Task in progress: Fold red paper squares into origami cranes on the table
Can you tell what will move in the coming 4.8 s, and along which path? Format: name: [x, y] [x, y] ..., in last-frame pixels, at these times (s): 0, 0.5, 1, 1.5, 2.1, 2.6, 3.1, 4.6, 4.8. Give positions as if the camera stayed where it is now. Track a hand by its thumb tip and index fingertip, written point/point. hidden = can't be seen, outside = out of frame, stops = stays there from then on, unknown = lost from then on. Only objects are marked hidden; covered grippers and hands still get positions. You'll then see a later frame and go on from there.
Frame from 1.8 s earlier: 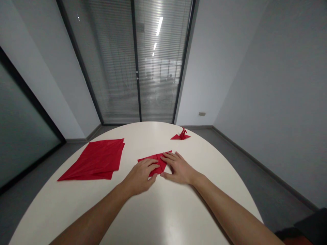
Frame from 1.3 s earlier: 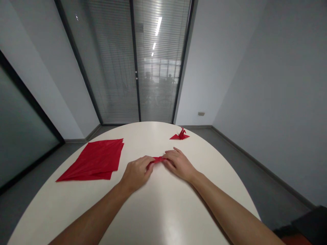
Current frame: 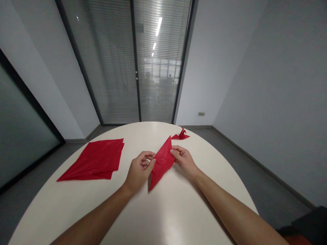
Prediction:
left hand: [155, 159]/[155, 156] [151, 158]/[152, 157] [151, 167]/[160, 160] [151, 168]/[156, 160] [154, 169]/[156, 164] [152, 166]/[155, 167] [151, 166]/[156, 160] [151, 167]/[157, 167] [150, 166]/[155, 165]
right hand: [170, 150]/[168, 150] [168, 153]/[168, 147] [162, 172]/[154, 166] [163, 177]/[156, 166] [163, 174]/[159, 169] [166, 160]/[163, 158] [168, 160]/[161, 155] [162, 173]/[157, 163] [162, 175]/[157, 166]

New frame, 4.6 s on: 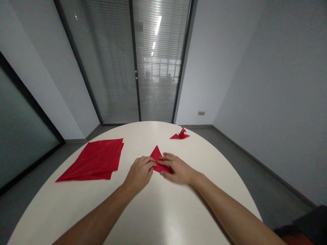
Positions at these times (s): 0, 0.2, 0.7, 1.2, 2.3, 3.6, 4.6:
left hand: [151, 167]/[157, 167] [149, 167]/[155, 165] [155, 171]/[159, 165] [153, 170]/[159, 164] [154, 169]/[160, 169] [149, 159]/[152, 156] [146, 162]/[148, 156]
right hand: [162, 173]/[157, 163] [162, 175]/[157, 166] [164, 168]/[157, 166] [166, 166]/[158, 164] [165, 164]/[162, 166] [164, 160]/[168, 142] [163, 167]/[155, 155]

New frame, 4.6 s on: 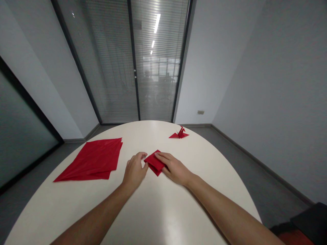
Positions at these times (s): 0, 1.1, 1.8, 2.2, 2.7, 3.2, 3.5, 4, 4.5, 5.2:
left hand: [145, 162]/[147, 155] [155, 170]/[161, 164] [157, 172]/[158, 159] [157, 173]/[162, 162] [154, 168]/[157, 158] [150, 167]/[157, 165] [156, 171]/[159, 165] [152, 165]/[157, 164] [152, 166]/[159, 163] [154, 170]/[158, 169]
right hand: [162, 166]/[154, 155] [163, 169]/[160, 155] [163, 174]/[157, 164] [164, 166]/[157, 161] [164, 166]/[158, 159] [163, 174]/[158, 163] [163, 169]/[160, 166] [164, 164]/[161, 164] [164, 161]/[164, 163] [165, 163]/[158, 161]

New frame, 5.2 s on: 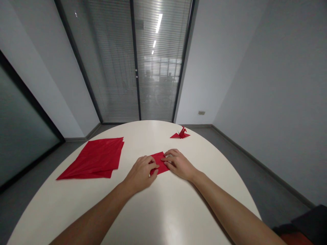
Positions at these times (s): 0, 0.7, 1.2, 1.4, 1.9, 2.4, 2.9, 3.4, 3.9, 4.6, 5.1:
left hand: [156, 169]/[160, 169] [155, 172]/[164, 167] [157, 175]/[162, 166] [158, 174]/[161, 165] [158, 172]/[159, 162] [158, 172]/[160, 161] [157, 167]/[159, 164] [153, 163]/[157, 162] [151, 165]/[158, 160] [154, 166]/[158, 163] [156, 172]/[158, 164]
right hand: [166, 163]/[160, 161] [163, 171]/[160, 160] [161, 175]/[158, 159] [163, 175]/[158, 160] [163, 168]/[158, 163] [162, 168]/[159, 162] [163, 166]/[160, 165] [165, 163]/[163, 164] [166, 163]/[159, 163] [164, 172]/[158, 174] [162, 173]/[159, 163]

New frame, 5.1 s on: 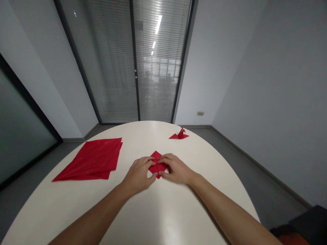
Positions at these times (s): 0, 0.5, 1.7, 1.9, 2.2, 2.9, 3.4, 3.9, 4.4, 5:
left hand: [154, 173]/[157, 165] [155, 174]/[159, 163] [153, 169]/[159, 166] [156, 171]/[161, 165] [157, 176]/[162, 166] [157, 178]/[164, 173] [156, 178]/[162, 177] [154, 173]/[160, 171] [154, 172]/[161, 161] [154, 172]/[159, 161]
right hand: [160, 174]/[157, 164] [161, 171]/[158, 165] [165, 164]/[160, 161] [166, 162]/[162, 160] [164, 164]/[163, 159] [167, 161]/[164, 156] [167, 162]/[164, 156] [164, 165]/[161, 161] [163, 161]/[165, 163] [164, 167]/[161, 169]

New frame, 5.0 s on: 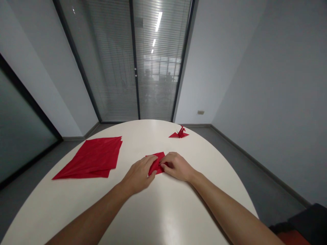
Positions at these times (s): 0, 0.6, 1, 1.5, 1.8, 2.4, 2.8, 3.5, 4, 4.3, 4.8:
left hand: [154, 170]/[159, 159] [153, 169]/[158, 155] [153, 170]/[158, 155] [155, 166]/[157, 152] [151, 161]/[150, 146] [148, 157]/[148, 149] [147, 159]/[148, 160] [149, 161]/[151, 156] [147, 160]/[150, 157] [149, 157]/[152, 155] [151, 161]/[153, 157]
right hand: [164, 165]/[161, 167] [163, 165]/[162, 166] [166, 165]/[164, 166] [168, 161]/[166, 161] [168, 159]/[166, 160] [170, 155]/[169, 155] [166, 159]/[167, 160] [166, 160]/[165, 159] [164, 159]/[165, 160] [163, 159]/[165, 158] [166, 155]/[162, 154]

